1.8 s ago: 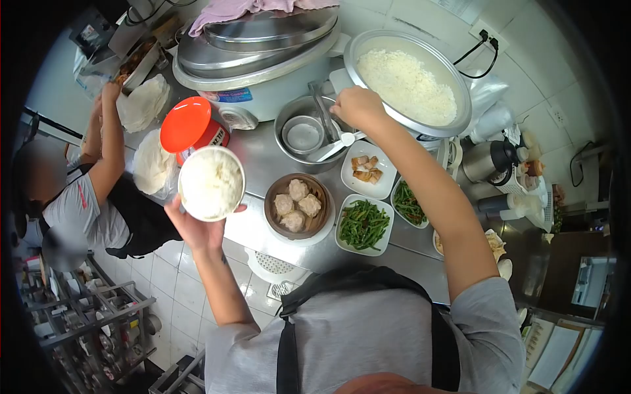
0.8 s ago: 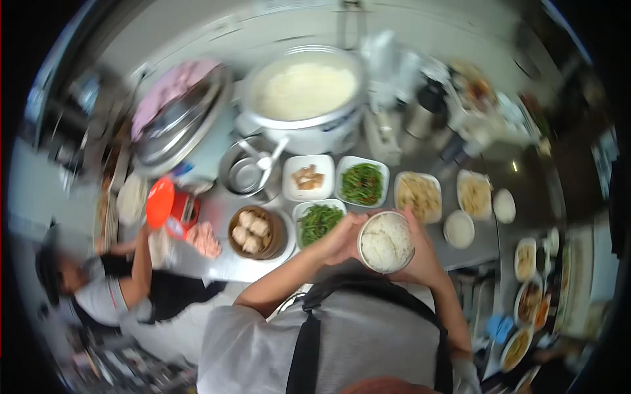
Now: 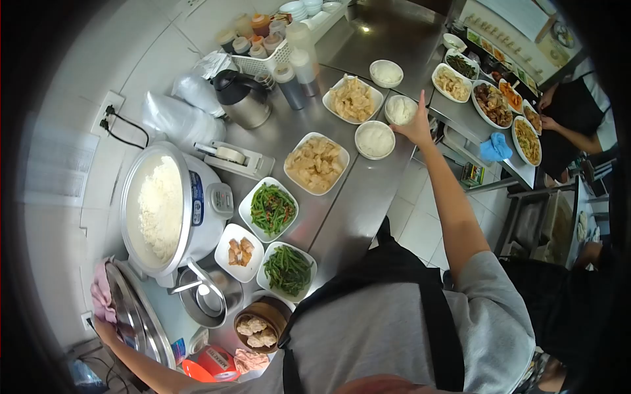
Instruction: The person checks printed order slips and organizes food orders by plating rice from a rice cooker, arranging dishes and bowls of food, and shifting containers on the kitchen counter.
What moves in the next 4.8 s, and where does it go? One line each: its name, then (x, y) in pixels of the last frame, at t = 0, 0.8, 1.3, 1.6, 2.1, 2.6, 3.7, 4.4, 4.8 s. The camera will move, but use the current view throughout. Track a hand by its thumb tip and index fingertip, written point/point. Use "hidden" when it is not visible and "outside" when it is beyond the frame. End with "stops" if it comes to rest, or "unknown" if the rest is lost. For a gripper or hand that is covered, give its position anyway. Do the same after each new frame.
metal rice cooker lid: (118, 300) (169, 210) (162, 200) (151, 215) stops
pink cloth: (102, 293) (144, 180) (143, 177) (137, 191) stops
printed order slip: hidden hidden hidden hidden hidden hidden (499, 42) (555, 306) hidden
left hand: (100, 314)/(90, 309) (123, 210)/(115, 196) (121, 204)/(116, 196) (153, 122)/(141, 101) outside unknown
right hand: (392, 127)/(423, 92) (456, 235)/(454, 238) (463, 175)/(466, 166) (486, 129)/(493, 115) (482, 128)/(481, 116) (482, 48)/(481, 40) (516, 53)/(497, 43) (550, 322)/(555, 319) unknown

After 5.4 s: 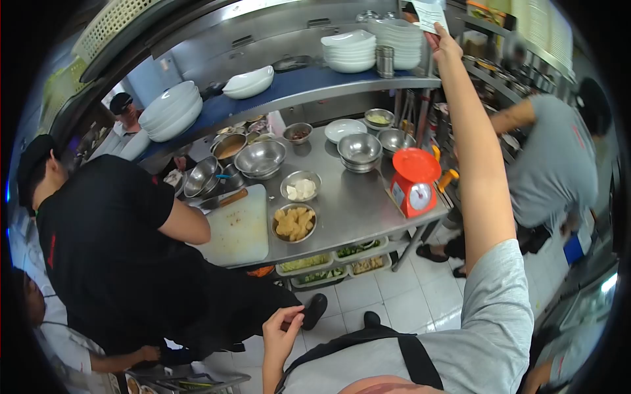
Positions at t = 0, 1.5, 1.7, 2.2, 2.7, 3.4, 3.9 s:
right hand: (434, 23)/(434, 24) outside outside outside outside outside outside

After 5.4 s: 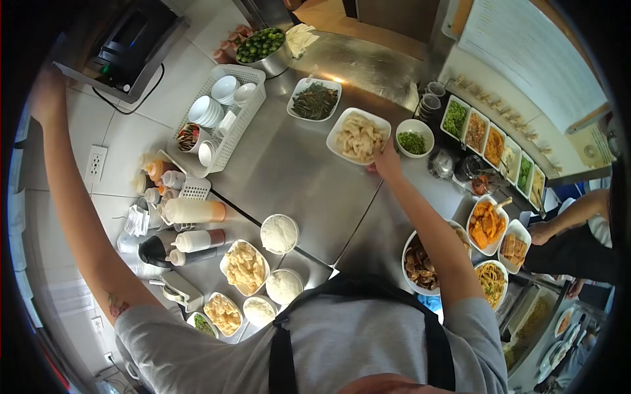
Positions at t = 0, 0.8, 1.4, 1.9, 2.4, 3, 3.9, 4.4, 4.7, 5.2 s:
white bowl of rice: (279, 233) (279, 233) (279, 233) (279, 233) (279, 233) (277, 234) (356, 186) (372, 167) (355, 147) (360, 141)
blue cloth: (430, 302) (430, 302) (421, 306) (424, 298) (424, 277) (421, 272) stops
square dish of pale fried pieces: (358, 136) (361, 105) stops
large round bowl of clams: (426, 260) (426, 260) (438, 259) (398, 236) (270, 169) (275, 156) (284, 146) (251, 169) (269, 158) (289, 146)
right hand: (374, 151)/(389, 136) (507, 327)/(504, 324) (429, 304)/(435, 301) (432, 297)/(437, 291) (427, 270)/(436, 263) (288, 254)/(274, 212) (351, 207)/(360, 163) (373, 183)/(378, 142) (352, 165)/(358, 122) (299, 301)/(264, 276)

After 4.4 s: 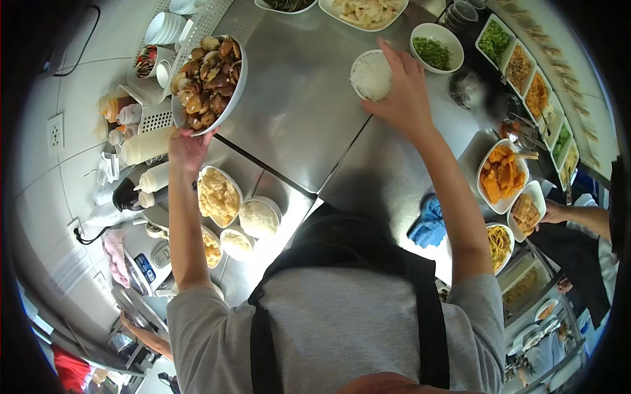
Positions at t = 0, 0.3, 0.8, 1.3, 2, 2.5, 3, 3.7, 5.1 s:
white bowl of rice: (259, 217) (259, 217) (256, 220) (305, 148) (331, 95) (321, 111) stops
white bowl of rice: (372, 75) (350, 46) (358, 38) stops
white bowl of rice: (237, 243) (237, 243) (237, 243) (235, 241) (304, 130) (302, 108) stops
large round bowl of clams: (208, 84) (229, 66) (256, 49) stops
small white sauce cup: hidden hidden hidden hidden hidden hidden (149, 88) (178, 115) (180, 124)
squeeze bottle of brown sauce: (130, 114) (130, 114) (130, 114) (130, 114) (130, 114) (130, 114) (130, 114) (130, 114) (202, 112)
left hand: (190, 130)/(200, 115) (211, 109)/(223, 97) (222, 100)/(226, 91) (252, 255)/(199, 247) (301, 171)/(260, 113) (299, 164)/(250, 119) (111, 184)/(95, 178) (128, 128)/(96, 126) (126, 255)/(109, 241)
right hand: (372, 98)/(382, 42) (342, 71)/(353, 13) (273, 241)/(229, 216) (303, 176)/(295, 127) (330, 125)/(350, 60) (184, 82)/(205, 80) (157, 101)/(158, 87) (180, 125)/(169, 115) (219, 124)/(204, 95)

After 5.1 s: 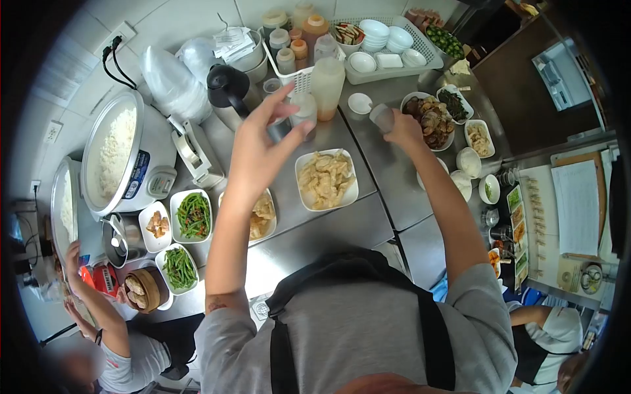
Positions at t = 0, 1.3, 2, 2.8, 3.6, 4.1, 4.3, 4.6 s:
squeeze bottle of brown sauce: (383, 118) (382, 115) (333, 11) hidden hidden hidden hidden hidden
left hand: (307, 127)/(291, 87) (257, 212)/(252, 190) (251, 237)/(239, 220) (290, 392)/(290, 391) outside (342, 388)/(344, 385) (323, 362)/(325, 357) (313, 350)/(313, 345)
right hand: (389, 138)/(394, 112) (393, 123)/(390, 108) (319, 20)/outside (105, 240)/(78, 211) outside outside unknown

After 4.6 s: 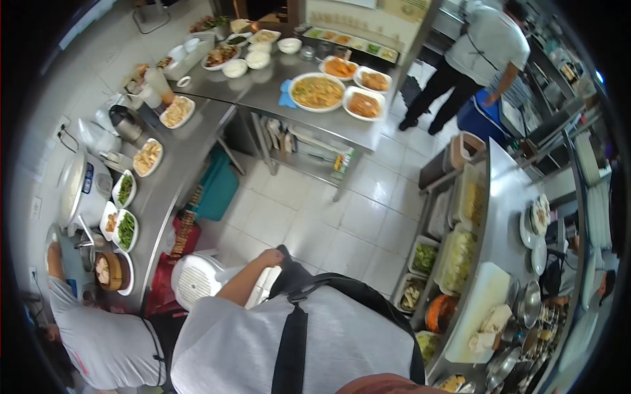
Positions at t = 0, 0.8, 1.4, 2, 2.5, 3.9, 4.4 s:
square dish of pale fried pieces: (264, 36) (264, 36) (264, 36) (264, 36) (267, 38) (268, 39) (249, 16)
empty white square dish: hidden (283, 62) (274, 58) (272, 53) (277, 58) (257, 37) hidden
left hand: (284, 260)/(284, 257) (225, 97)/(219, 85) (240, 58)/(234, 46) (257, 61)/(252, 69) (265, 69)/(266, 72) (258, 40)/(258, 44) outside

